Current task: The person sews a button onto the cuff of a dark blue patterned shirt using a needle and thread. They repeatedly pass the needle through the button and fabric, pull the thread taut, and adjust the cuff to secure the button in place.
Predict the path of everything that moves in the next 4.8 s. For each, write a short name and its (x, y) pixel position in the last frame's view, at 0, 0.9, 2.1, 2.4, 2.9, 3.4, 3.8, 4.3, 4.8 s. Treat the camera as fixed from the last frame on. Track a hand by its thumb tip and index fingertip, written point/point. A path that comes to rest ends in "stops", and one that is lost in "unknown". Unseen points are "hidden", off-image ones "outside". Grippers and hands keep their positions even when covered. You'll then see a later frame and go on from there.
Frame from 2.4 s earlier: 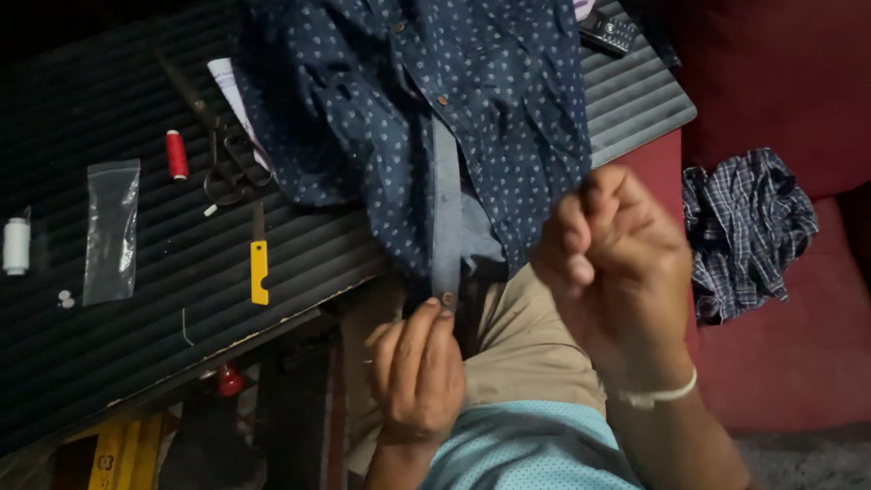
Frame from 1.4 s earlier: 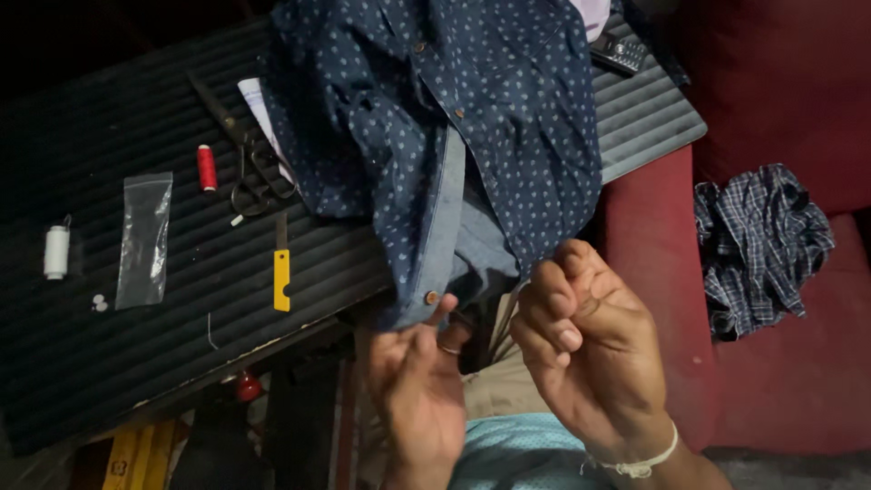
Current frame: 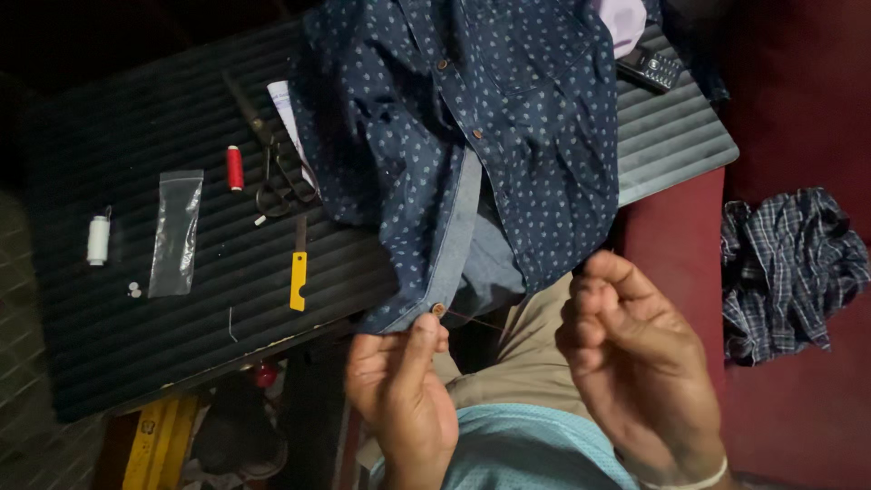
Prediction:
sewing needle with red thread: (578, 276) (445, 324) (434, 322) hidden hidden hidden hidden (447, 322) (449, 324)
left hand: (424, 321)/(413, 307) (416, 332)/(411, 318) (430, 343)/(422, 325) (427, 350)/(427, 329) (425, 347)/(433, 349) (435, 346)/(444, 360) (416, 345)/(432, 356) (408, 351)/(430, 358) (415, 355)/(434, 367)
right hand: (610, 294)/(595, 270) (464, 337)/(459, 317) (446, 336)/(438, 303) (451, 346)/(434, 316) (446, 328)/(432, 304) (440, 337)/(432, 314) (501, 333)/(500, 315) (452, 335)/(442, 321) (448, 328)/(442, 326)

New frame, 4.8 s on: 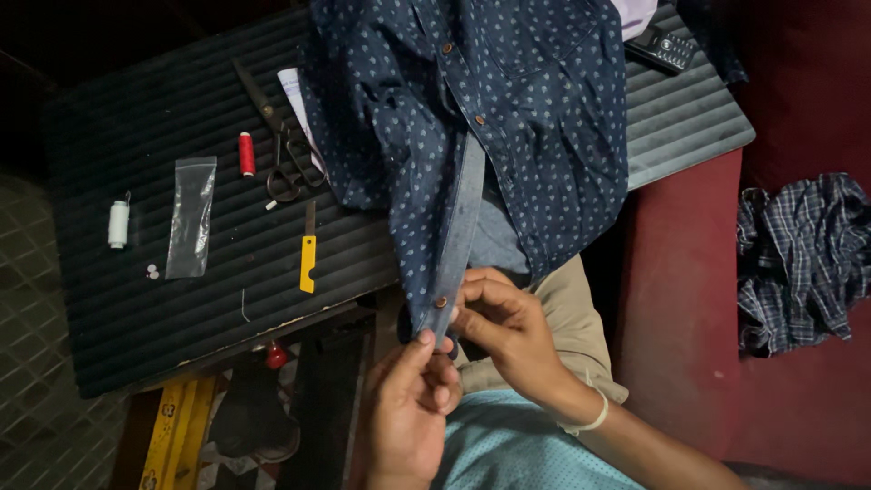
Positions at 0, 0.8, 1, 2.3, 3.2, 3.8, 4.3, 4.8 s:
sewing needle with red thread: (453, 309) (452, 298) (452, 297) (462, 309) (530, 377) (533, 356) (540, 315) (561, 324)
left hand: (420, 340)/(439, 351) (432, 315)/(423, 306) (434, 305)/(429, 294) (451, 313)/(448, 302) (430, 302)/(431, 294) (432, 303)/(437, 298) (440, 305)/(443, 298) (435, 301)/(436, 296)
right hand: (452, 313)/(446, 311) (459, 309)/(456, 298) (457, 308)/(455, 301) (470, 315)/(467, 315) (554, 385)/(536, 374) (556, 358)/(530, 353) (560, 324)/(560, 308) (585, 332)/(570, 326)

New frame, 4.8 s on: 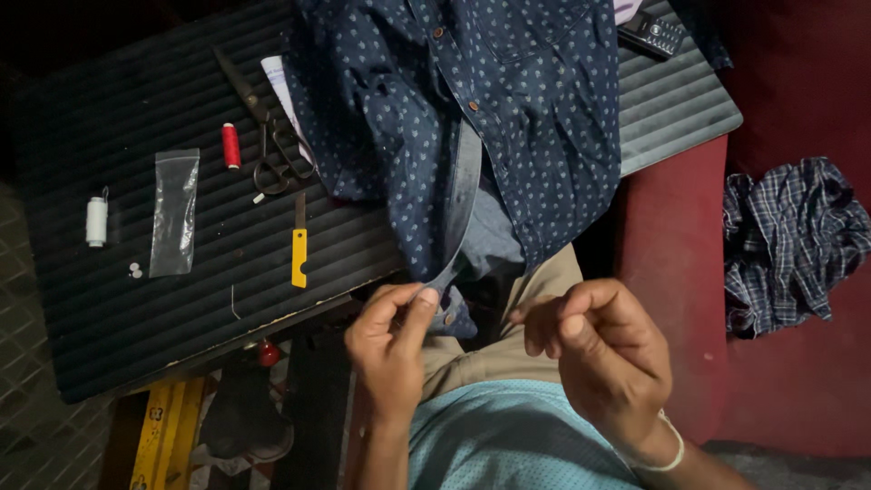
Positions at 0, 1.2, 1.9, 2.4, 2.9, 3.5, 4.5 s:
dark blue patterned shirt: (455, 118) (451, 120) (451, 121) (442, 115) (433, 113) (439, 113) (441, 114)
sewing needle with red thread: (558, 313) (479, 308) (457, 310) (457, 298) (458, 296) (459, 297) (464, 300)
left hand: (428, 294)/(429, 288) (428, 304)/(428, 296) (436, 310)/(434, 300) (438, 309)/(426, 293) (432, 305)/(420, 289) (440, 308)/(430, 292) (447, 312)/(437, 291)
right hand: (582, 321)/(568, 315) (501, 325)/(492, 316) (473, 316)/(464, 309) (465, 301)/(454, 297) (469, 305)/(459, 298) (476, 306)/(466, 303) (480, 309)/(471, 302)

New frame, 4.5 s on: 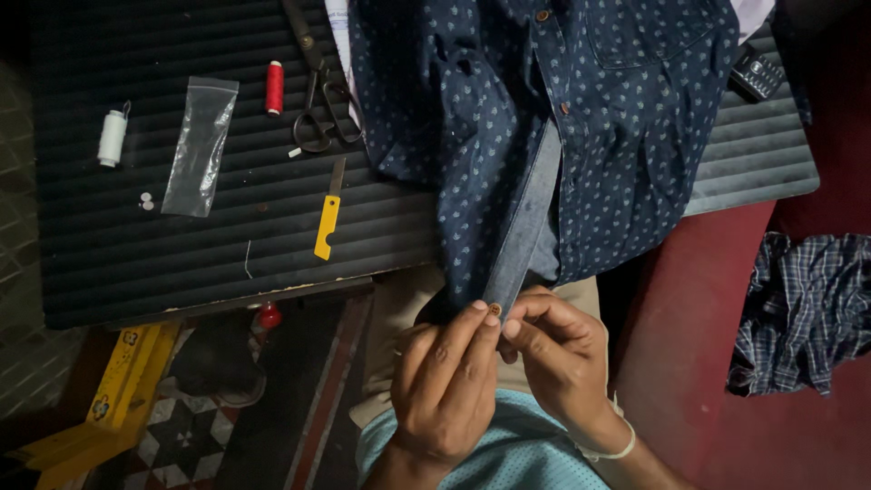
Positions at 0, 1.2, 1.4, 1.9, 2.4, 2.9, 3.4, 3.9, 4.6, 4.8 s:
dark blue patterned shirt: (538, 117) (543, 117) (545, 117) (542, 115) (548, 117) (546, 116) (540, 118) (535, 127) (552, 136) (547, 132)
sewing needle with red thread: (499, 316) (509, 316) (508, 317) (499, 318) (500, 315) (501, 310) (496, 300) (599, 220) (590, 142) (592, 141)
small brown button: (494, 309) (507, 312) (506, 313) (500, 312) (501, 312) (499, 316) (497, 320) (496, 324) (510, 328) (496, 323)
left hand: (489, 331)/(489, 310) (494, 339)/(501, 313) (495, 336)/(501, 313) (495, 333)/(497, 312) (493, 334)/(497, 314) (494, 339)/(497, 318) (487, 339)/(492, 321) (489, 343)/(494, 329) (498, 350)/(504, 342) (488, 341)/(493, 339)
right hand: (515, 329)/(507, 320) (507, 320)/(500, 305) (508, 322)/(500, 306) (503, 329)/(498, 313) (527, 323)/(532, 296) (512, 322)/(505, 303) (506, 309)/(507, 306) (619, 225)/(599, 223) (610, 134)/(592, 141) (613, 160)/(594, 139)

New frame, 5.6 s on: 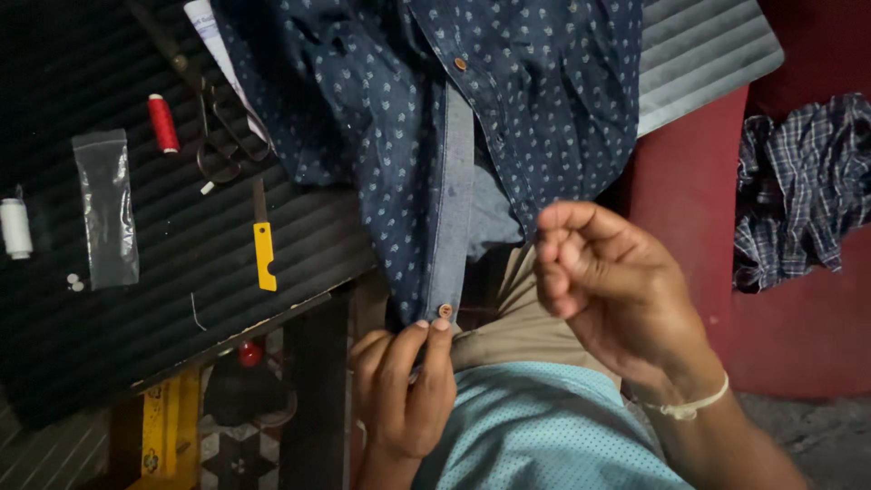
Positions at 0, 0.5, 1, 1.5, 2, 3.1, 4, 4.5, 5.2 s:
sewing needle with red thread: (542, 234) (474, 304) (461, 306) (452, 304) (438, 318) (452, 309) (452, 309) (462, 317) (495, 374)
left hand: (446, 319)/(444, 318) (439, 332)/(444, 326) (443, 334)/(448, 327) (443, 335)/(448, 328) (444, 343)/(442, 336) (440, 330)/(432, 324) (438, 327)/(430, 317) (454, 331)/(450, 323) (415, 321)/(404, 310)
right hand: (572, 244)/(549, 224) (499, 310)/(493, 291) (489, 312)/(478, 291) (493, 317)/(470, 293) (475, 344)/(444, 306) (528, 297)/(541, 258) (466, 322)/(463, 323) (473, 328)/(472, 317) (509, 385)/(493, 370)

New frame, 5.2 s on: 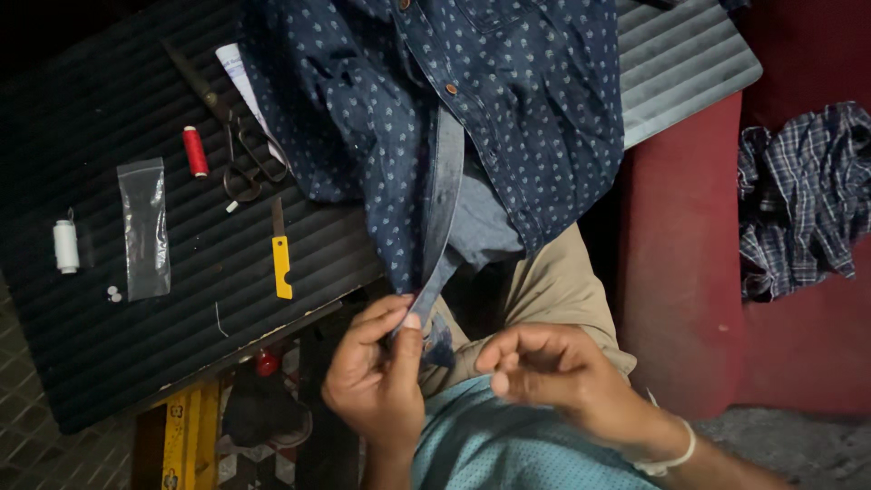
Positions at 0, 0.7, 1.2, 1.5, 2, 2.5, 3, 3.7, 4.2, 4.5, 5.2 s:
sewing needle with red thread: (487, 373) (534, 445) (501, 410) (541, 380) (557, 284) (530, 279) (544, 285) (514, 321) (454, 322) (446, 313) (444, 311)
left hand: (411, 323)/(401, 312) (400, 315)/(389, 305) (400, 315)/(390, 305) (406, 315)/(394, 302) (447, 332)/(446, 331) (460, 328)/(454, 325) (419, 319)/(414, 305) (423, 315)/(419, 295) (421, 319)/(420, 301) (422, 319)/(420, 301) (425, 325)/(431, 308)
right hand: (500, 383)/(485, 370) (552, 467)/(500, 443) (515, 412)/(500, 409) (562, 374)/(550, 381) (571, 278)/(567, 278) (538, 277)/(532, 275) (562, 282)/(552, 282) (540, 322)/(524, 315) (477, 328)/(466, 320) (468, 327)/(455, 320) (456, 317)/(446, 314)

